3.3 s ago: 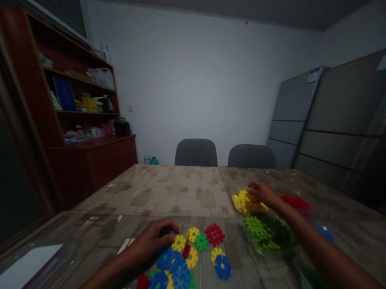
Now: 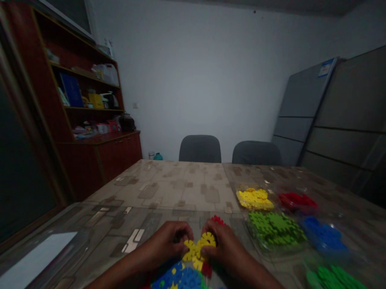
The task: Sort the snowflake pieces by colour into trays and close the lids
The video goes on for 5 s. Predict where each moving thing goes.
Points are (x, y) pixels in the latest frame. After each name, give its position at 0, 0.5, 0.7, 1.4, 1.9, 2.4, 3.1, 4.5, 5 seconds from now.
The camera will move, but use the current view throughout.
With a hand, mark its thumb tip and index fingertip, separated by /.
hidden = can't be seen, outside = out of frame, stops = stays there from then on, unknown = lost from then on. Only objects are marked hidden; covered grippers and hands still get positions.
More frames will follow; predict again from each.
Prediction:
yellow snowflake piece: (189, 250) (206, 229) (235, 192) hidden hidden hidden hidden hidden hidden
yellow snowflake piece: (207, 242) (207, 227) (235, 191) hidden hidden hidden hidden hidden hidden
red snowflake piece: (217, 223) (217, 223) (217, 223) (217, 223) (217, 223) (211, 227) (215, 236) hidden (245, 204)
small red cube: hidden hidden (151, 270) (151, 270) (151, 269) (171, 255) (189, 259) stops
left hand: (184, 252)/(190, 247) (186, 238)/(188, 235) (183, 234)/(185, 233) (175, 238)/(181, 236) (140, 281)/(162, 249) (166, 261)/(176, 255) (183, 238)/(187, 238) (182, 227)/(184, 233) (182, 227)/(184, 233)
right hand: (208, 253)/(202, 241) (211, 235)/(208, 232) (235, 198)/(234, 197) (244, 214)/(237, 212) (209, 274)/(204, 269) (214, 235)/(207, 225) (216, 244)/(217, 238) outside/(196, 274) (242, 212)/(233, 199)

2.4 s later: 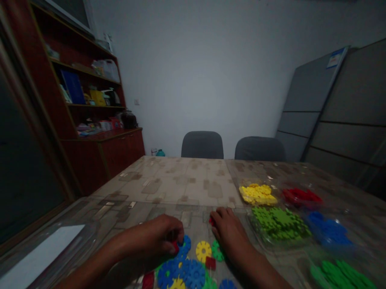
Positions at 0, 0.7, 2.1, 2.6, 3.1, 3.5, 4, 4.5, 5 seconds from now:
red snowflake piece: (213, 221) (217, 230) hidden (248, 199) (293, 192) hidden hidden hidden hidden
small red cube: (174, 247) (192, 251) stops
left hand: (170, 252)/(180, 248) (186, 231)/(190, 232) (185, 221)/(187, 227) (185, 220)/(187, 226) (185, 220)/(187, 226) (184, 221)/(186, 228) stops
right hand: (216, 228)/(210, 219) (219, 237)/(220, 232) (211, 287)/(200, 265) (245, 207)/(236, 194) (294, 182)/(295, 180) (283, 186)/(283, 186) (255, 219)/(245, 217) outside/(204, 271) outside/(212, 284)

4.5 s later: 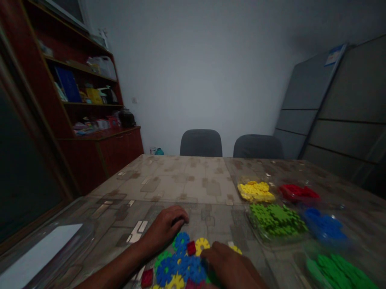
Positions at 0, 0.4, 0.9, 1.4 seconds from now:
bunch of green snowflake pieces: hidden (215, 284) (229, 283) (244, 283)
right hand: outside/(203, 267) outside/(211, 279) unknown

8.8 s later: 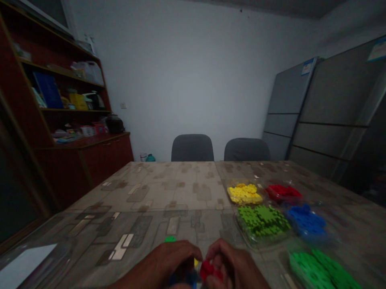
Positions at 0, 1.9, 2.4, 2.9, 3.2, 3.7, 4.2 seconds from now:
bunch of red snowflake pieces: (210, 271) (282, 192) hidden hidden hidden hidden hidden
bunch of blue snowflake pieces: hidden (177, 281) (177, 281) (177, 281) (177, 281) (179, 280) (185, 281)
left hand: outside/(201, 268) (174, 238)/(178, 240) (170, 251)/(177, 246) unknown

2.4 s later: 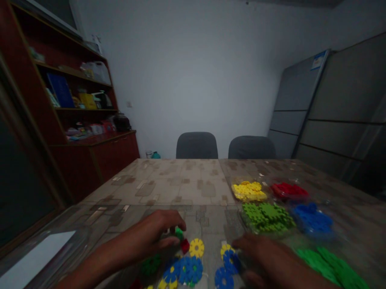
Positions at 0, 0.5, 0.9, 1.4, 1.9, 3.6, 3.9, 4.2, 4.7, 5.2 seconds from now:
blue snowflake piece: (232, 262) (234, 266) hidden hidden hidden (304, 196) hidden hidden hidden hidden
blue snowflake piece: (224, 279) (224, 279) (223, 278) hidden hidden (304, 196) hidden hidden hidden hidden
bunch of blue snowflake pieces: (184, 270) (184, 270) (184, 270) (186, 268) (192, 269) (304, 196) (313, 212) hidden hidden hidden
blue snowflake piece: hidden hidden hidden hidden hidden hidden (183, 263) (183, 263) (183, 263) (192, 255)
right hand: (253, 276)/(233, 253) (245, 273)/(233, 259) outside/(219, 274) outside outside/(234, 288) (302, 198)/(299, 197) (315, 198)/(311, 201) (246, 233)/(238, 236) (199, 287)/(188, 262) (201, 269)/(192, 252)

